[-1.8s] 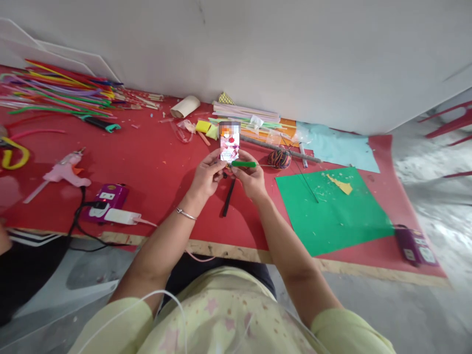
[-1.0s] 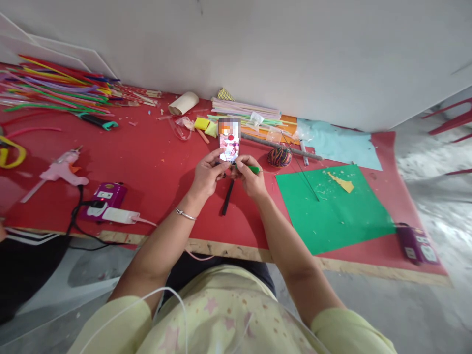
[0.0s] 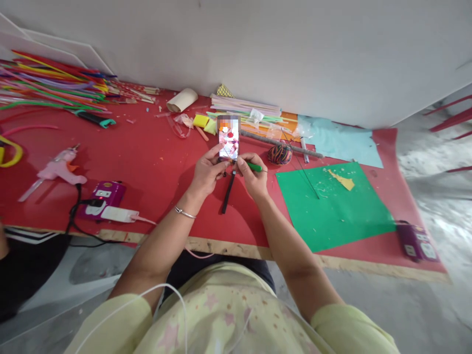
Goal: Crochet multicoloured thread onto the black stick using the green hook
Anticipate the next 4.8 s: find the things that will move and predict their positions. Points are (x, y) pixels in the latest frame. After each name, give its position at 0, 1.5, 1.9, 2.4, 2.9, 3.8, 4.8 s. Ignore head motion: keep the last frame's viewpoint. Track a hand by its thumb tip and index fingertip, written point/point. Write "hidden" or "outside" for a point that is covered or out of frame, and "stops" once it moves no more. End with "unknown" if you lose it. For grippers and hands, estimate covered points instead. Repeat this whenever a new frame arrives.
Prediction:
left hand: (232, 164)/(226, 144) (226, 159)/(219, 141) (228, 159)/(220, 141) (230, 161)/(221, 144) (225, 155)/(219, 142) (227, 156)/(218, 142) (227, 157)/(215, 142)
right hand: (240, 159)/(239, 161) (243, 155)/(238, 158) (242, 156)/(239, 159) (243, 155)/(240, 155) (241, 157)/(236, 161) (241, 156)/(236, 160) (229, 164)/(231, 161)

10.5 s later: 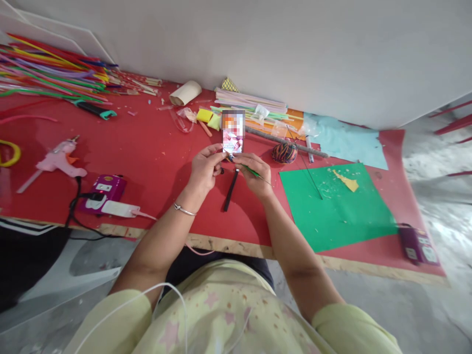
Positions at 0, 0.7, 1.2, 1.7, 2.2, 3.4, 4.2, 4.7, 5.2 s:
green crochet hook: (253, 172) (253, 170) (250, 170) (250, 168) (242, 175) (252, 182) (265, 171) (269, 169) (261, 166)
left hand: (227, 155)/(222, 147) (227, 154)/(222, 145) (231, 152)/(222, 140) (230, 152)/(219, 138) (230, 154)/(221, 139) (232, 156)/(228, 143) (233, 155)/(228, 144) (234, 154)/(229, 146) (236, 157)/(233, 150)
right hand: (237, 166)/(232, 162) (235, 165)/(232, 161) (237, 162)/(234, 158) (235, 162)/(235, 157) (229, 167)/(230, 159) (240, 175)/(234, 169) (254, 163)/(249, 161) (269, 159)/(254, 166) (240, 159)/(240, 161)

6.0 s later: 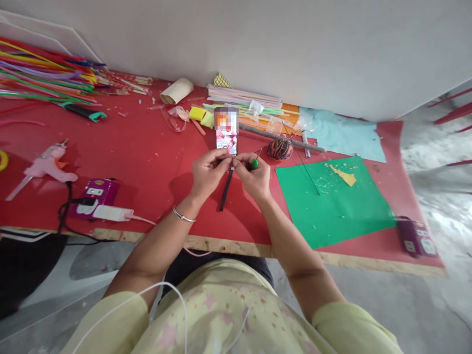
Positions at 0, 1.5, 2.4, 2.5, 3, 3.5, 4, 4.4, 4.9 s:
green crochet hook: (254, 163) (254, 166) (256, 166) (260, 165) (264, 161) (261, 161) (261, 161) stops
left hand: (233, 158)/(230, 151) (232, 156)/(228, 152) (232, 157)/(229, 153) (230, 156)/(227, 152) (226, 152)/(221, 147) stops
right hand: (233, 160)/(234, 163) (234, 162)/(234, 165) (236, 160)/(236, 162) (247, 155)/(239, 162) (269, 148)/(251, 155) (265, 149)/(249, 155) (264, 150)/(247, 155) stops

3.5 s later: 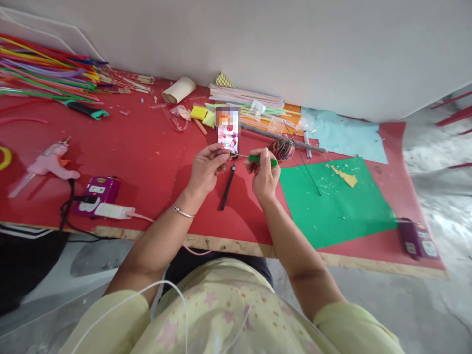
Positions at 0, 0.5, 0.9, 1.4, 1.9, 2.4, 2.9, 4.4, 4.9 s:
right hand: (266, 149)/(251, 155) (266, 150)/(249, 155) (264, 150)/(248, 155) (262, 151)/(247, 155) (262, 151)/(248, 155) (260, 147)/(247, 153) (258, 149)/(247, 153) (258, 149)/(246, 153) (253, 153)/(243, 154)

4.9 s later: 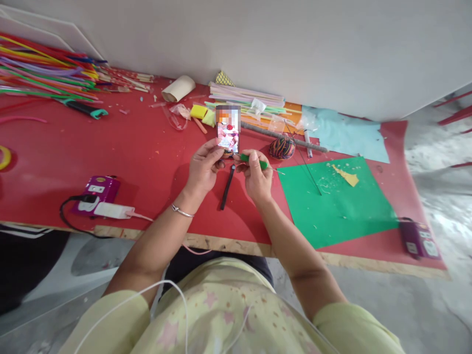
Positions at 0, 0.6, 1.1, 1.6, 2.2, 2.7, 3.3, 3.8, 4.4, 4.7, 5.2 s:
green crochet hook: (254, 161) (252, 168) (252, 161) (252, 161) (252, 161) (252, 161) (251, 162) (251, 166) (250, 173) (254, 166) (252, 164)
left hand: (225, 148)/(219, 141) (222, 148)/(216, 139) (226, 150)/(221, 138) (226, 150)/(219, 138) (224, 148)/(220, 139) (226, 150)/(219, 137) (226, 151)/(219, 137) (226, 154)/(218, 133) stops
right hand: (253, 152)/(244, 153) (239, 166)/(234, 159) (252, 153)/(242, 152) (252, 152)/(243, 152) (250, 153)/(241, 152) (250, 153)/(242, 152) (247, 154)/(241, 154) (241, 159)/(237, 157) (238, 168)/(230, 163) (244, 159)/(235, 155) (246, 156)/(239, 154)

